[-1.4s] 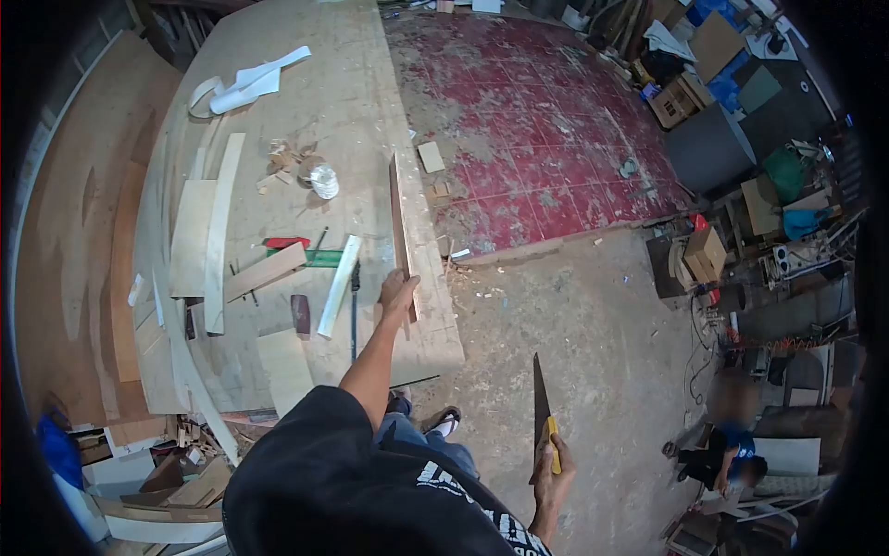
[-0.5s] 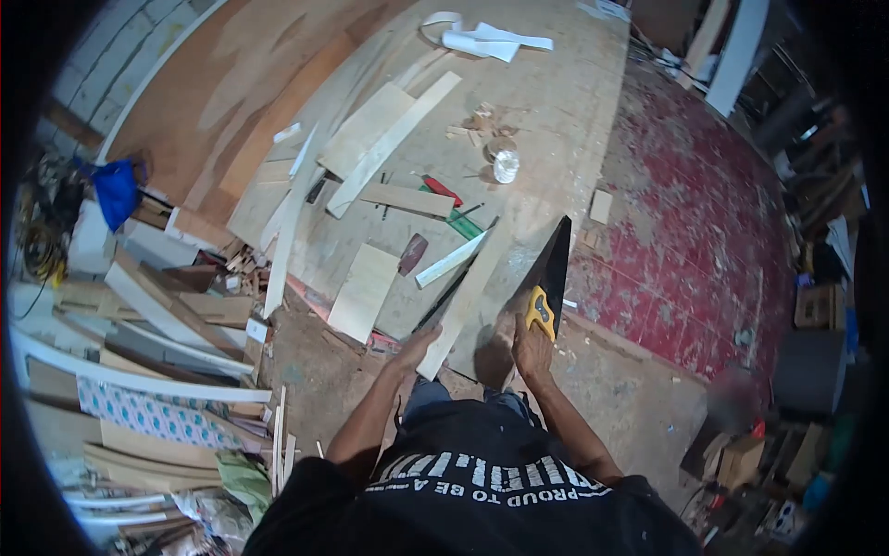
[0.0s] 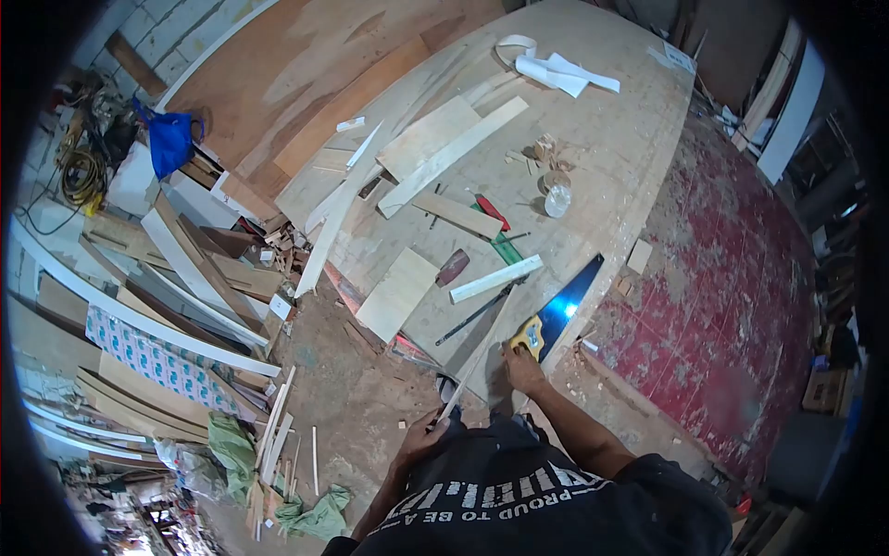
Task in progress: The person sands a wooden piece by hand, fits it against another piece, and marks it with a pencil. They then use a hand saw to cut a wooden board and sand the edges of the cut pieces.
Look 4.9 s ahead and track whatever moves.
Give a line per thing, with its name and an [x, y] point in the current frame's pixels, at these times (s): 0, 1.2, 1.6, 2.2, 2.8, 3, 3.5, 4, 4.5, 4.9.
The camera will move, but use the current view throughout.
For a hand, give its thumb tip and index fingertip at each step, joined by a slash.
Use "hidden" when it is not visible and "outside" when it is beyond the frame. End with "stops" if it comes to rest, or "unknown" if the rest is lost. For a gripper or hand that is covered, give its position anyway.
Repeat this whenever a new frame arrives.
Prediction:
long pinkish plywood strip: [481, 349] [437, 332] [448, 337] [504, 314] [494, 321] stops
white wooden sanding stick: [496, 278] [496, 278] [493, 268] [571, 348] [499, 329] [485, 336] [526, 342] [529, 341] [507, 335] [508, 306]
dark red sandpaper: [453, 267] hidden [497, 266] [581, 356] [537, 338] [547, 341] [540, 343] [522, 327] [494, 290] [485, 287]
left hand: [445, 421]/[445, 405] [387, 378]/[395, 364] [401, 385]/[408, 367] [452, 369]/[448, 340] [504, 327]/[513, 325] [490, 327]/[492, 326] [521, 348]/[517, 329] [510, 320]/[515, 317] [479, 278]/[481, 272] [470, 271]/[484, 268]
right hand: [508, 364]/[506, 344] [492, 263]/[495, 250] [499, 272]/[498, 257] [558, 359]/[575, 346] [526, 352]/[531, 339] [541, 352]/[550, 341] [533, 341]/[533, 332] [513, 353]/[519, 320] [492, 337]/[502, 296] [496, 327]/[507, 290]

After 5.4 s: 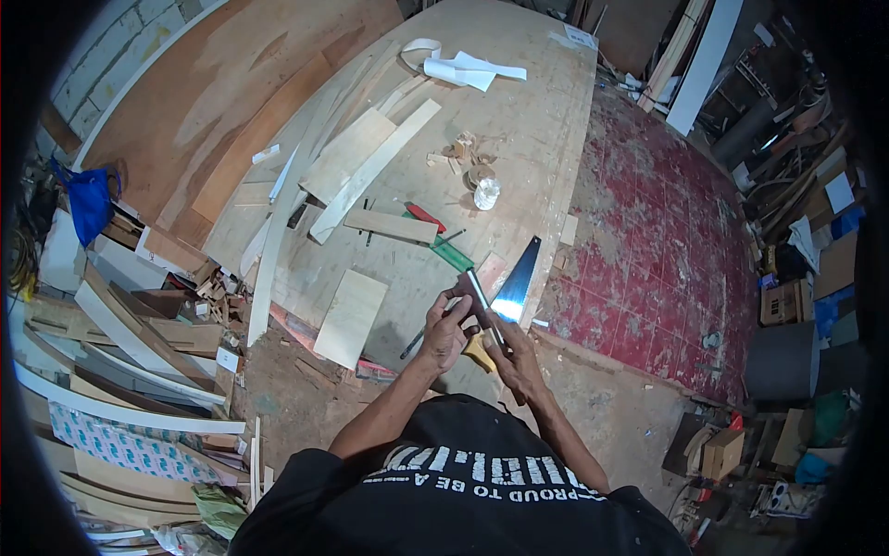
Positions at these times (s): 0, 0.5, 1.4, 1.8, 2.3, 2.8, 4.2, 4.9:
long pinkish plywood strip: [458, 309] [458, 309] [440, 302] [432, 298] [435, 296] [450, 295] [431, 294] [431, 291]
white wooden sanding stick: [492, 329] [537, 382] [479, 316] [470, 310] [478, 293] [511, 265] [471, 299] [437, 325]
dark red sandpaper: [469, 297] [529, 342] [446, 294] [442, 290] [459, 275] [491, 244] [447, 275] [409, 306]
left hand: [465, 298]/[467, 292] [461, 362]/[446, 348] [406, 354]/[405, 336] [398, 337]/[395, 331] [399, 345]/[395, 338] [415, 347]/[408, 338] [405, 328]/[400, 326] [399, 337]/[395, 331]
right hand: [485, 342]/[492, 312] [530, 354]/[532, 352] [458, 310]/[452, 291] [454, 306]/[438, 290] [465, 288]/[449, 278] [495, 250]/[492, 245] [451, 294]/[444, 280] [424, 323]/[413, 304]

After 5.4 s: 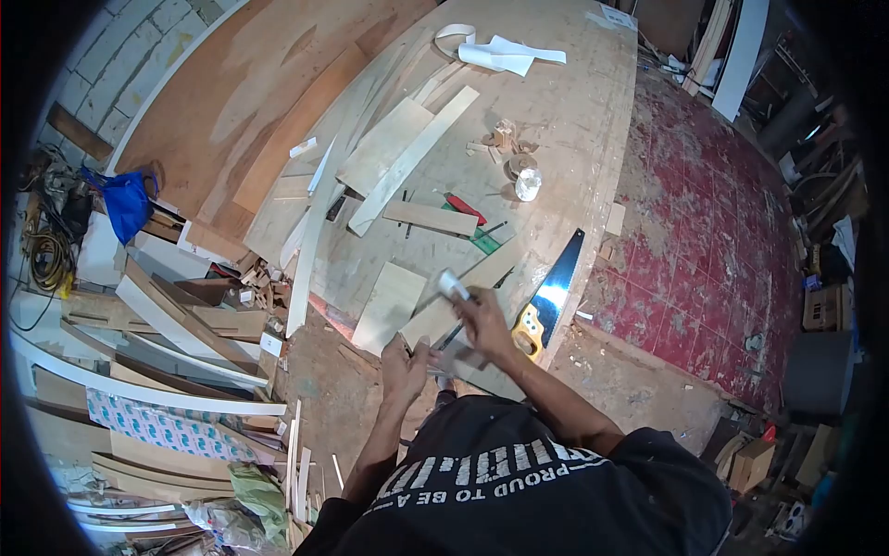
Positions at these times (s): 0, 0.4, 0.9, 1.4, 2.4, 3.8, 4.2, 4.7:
long pinkish plywood strip: [461, 293] [465, 297] [457, 305] [468, 299] [475, 306] [464, 286] [466, 291] [480, 291]
white wooden sanding stick: [481, 317] [491, 313] [514, 268] [508, 306] [534, 269] [482, 314] [481, 308] [536, 300]
dark red sandpaper: [454, 292] [465, 288] [499, 252] [479, 284] [522, 248] [450, 288] [446, 289] [501, 275]
left hand: [424, 340]/[425, 334] [426, 345]/[425, 342] [434, 348]/[433, 339] [435, 339]/[433, 327] [436, 360]/[440, 335] [440, 311]/[449, 290] [441, 313]/[440, 299] [439, 322]/[446, 307]
right hand: [460, 318]/[448, 299] [470, 304]/[468, 291] [498, 261]/[496, 254] [497, 297]/[483, 280] [521, 255]/[523, 256] [467, 309]/[440, 292] [467, 315]/[437, 298] [511, 302]/[493, 270]

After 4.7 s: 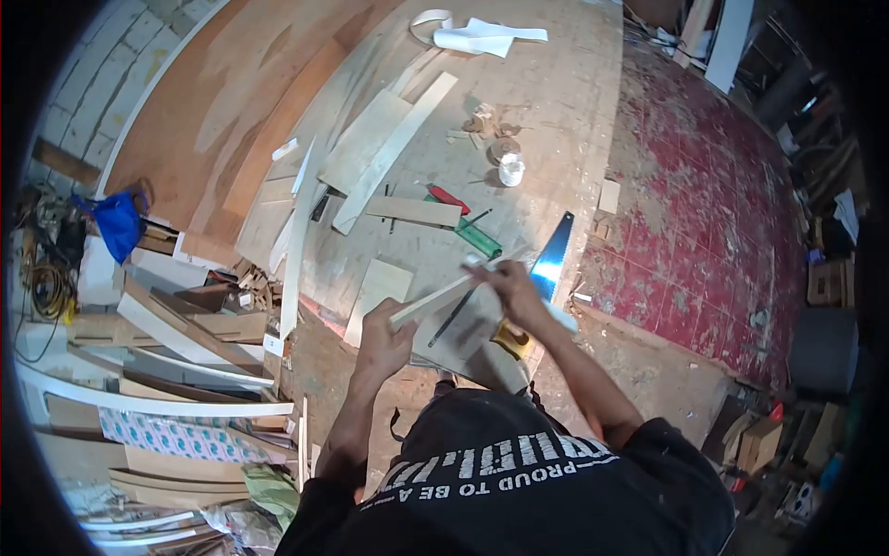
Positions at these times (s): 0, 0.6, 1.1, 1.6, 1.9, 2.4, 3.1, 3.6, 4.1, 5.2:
long pinkish plywood strip: [456, 289] [471, 284] [468, 280] [451, 284] [456, 285] [452, 295] [433, 301] [435, 302] [426, 318] [566, 275]
white wooden sanding stick: [518, 293] [549, 267] [507, 302] [504, 289] [452, 316] [494, 290] [514, 287] [484, 312] [523, 323] [539, 367]
dark red sandpaper: [481, 270] [532, 243] [470, 273] [487, 261] [424, 282] [474, 260] [503, 263] [471, 284] [521, 284] [567, 319]
left hand: [416, 324]/[422, 307] [429, 329]/[432, 312] [432, 311]/[433, 299] [422, 304]/[418, 300] [418, 286]/[420, 279] [416, 303]/[415, 295] [384, 323]/[387, 309] [370, 326]/[388, 318] [383, 339]/[397, 329] [493, 358]/[496, 335]
right hand: [492, 296]/[472, 264] [538, 252]/[526, 233] [487, 299]/[468, 274] [487, 270]/[484, 256] [433, 315]/[428, 293] [479, 278]/[473, 259] [503, 272]/[505, 261] [473, 308]/[470, 281] [519, 299]/[524, 279] [557, 303]/[559, 291]

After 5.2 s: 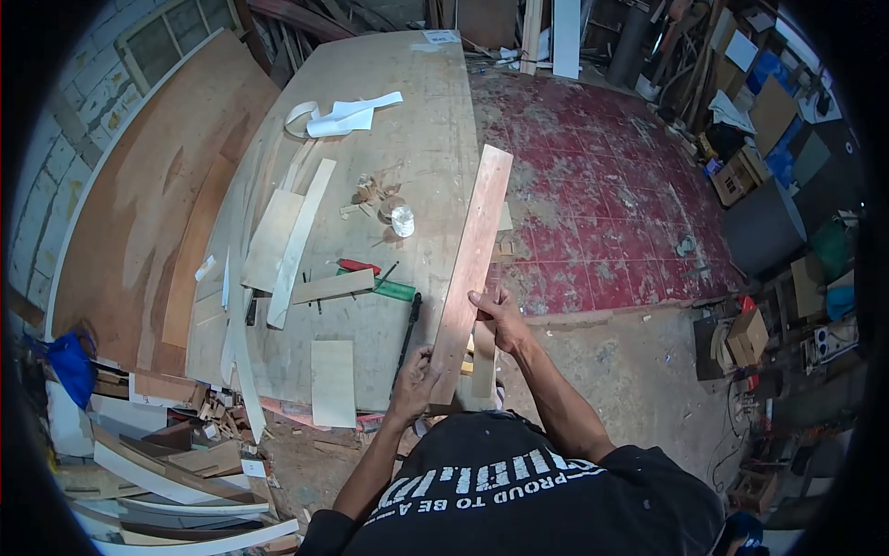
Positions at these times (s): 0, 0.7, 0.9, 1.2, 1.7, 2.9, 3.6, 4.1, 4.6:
long pinkish plywood strip: [469, 271] [401, 292] [380, 302] [401, 289] [382, 292] [390, 273] [362, 276] [375, 305] [301, 383]
white wooden sanding stick: [485, 354] [499, 335] [479, 335] [433, 289] [425, 303] [430, 249] [473, 323] [417, 262] [447, 339]
dark red sandpaper: [488, 304] [500, 293] [471, 293] [425, 250] [399, 262] [409, 222] [452, 305] [385, 224] [420, 321]
left hand: [442, 365]/[436, 347] [408, 386]/[396, 356] [395, 395]/[382, 369] [408, 397]/[396, 368] [356, 232]/[355, 222] [364, 235]/[377, 223] [283, 235]/[303, 231] [341, 246]/[353, 249] [224, 357]/[228, 352]
right hand: [471, 294]/[471, 288] [505, 286]/[493, 292] [478, 280]/[470, 286] [400, 263]/[414, 248] [394, 274]/[401, 238] [402, 236]/[409, 201] [455, 324]/[452, 299] [381, 238]/[373, 219] [414, 322]/[415, 314]

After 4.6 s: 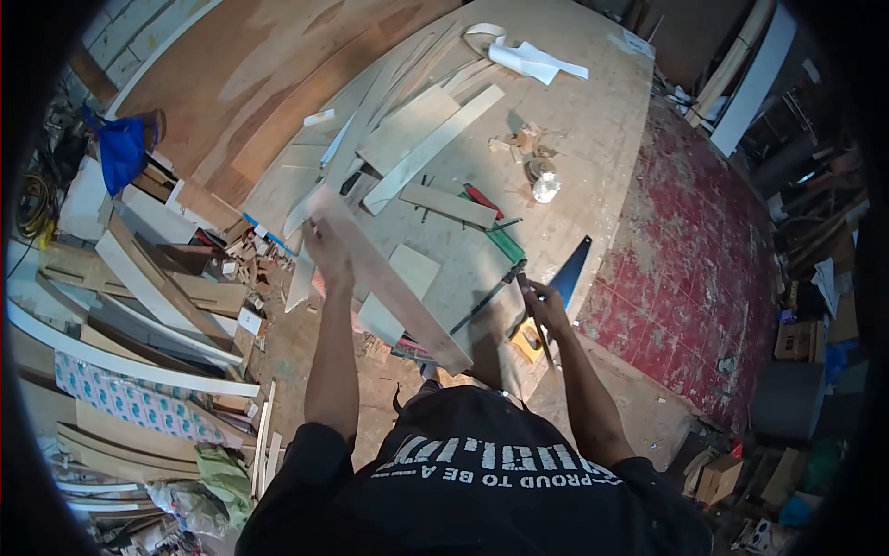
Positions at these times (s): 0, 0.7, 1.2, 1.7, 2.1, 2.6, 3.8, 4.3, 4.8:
long pinkish plywood strip: [386, 285] [340, 267] [494, 283] [564, 357] [522, 273] [543, 320] [552, 340] [552, 350] [555, 353]
white wooden sanding stick: [535, 320] [484, 273] stops
short plywood strip: [449, 206] [449, 206] [449, 206] [446, 200] [463, 251] [458, 308] [479, 285] [494, 277] [492, 275]
left hand: [318, 216]/[323, 212] [277, 239]/[263, 226] [442, 210]/[440, 216] [452, 204]/[453, 211] [463, 251]/[460, 246] [469, 293]/[469, 274] [477, 278]/[486, 262] [494, 268]/[498, 250] [494, 265]/[498, 248]
right hand: [523, 288]/[523, 280] [473, 290]/[483, 275] [505, 349]/[532, 325] [535, 416]/[559, 410] [538, 353]/[556, 315] [586, 382]/[584, 348] [599, 401]/[593, 366] [606, 407]/[595, 374] [609, 406]/[597, 374]

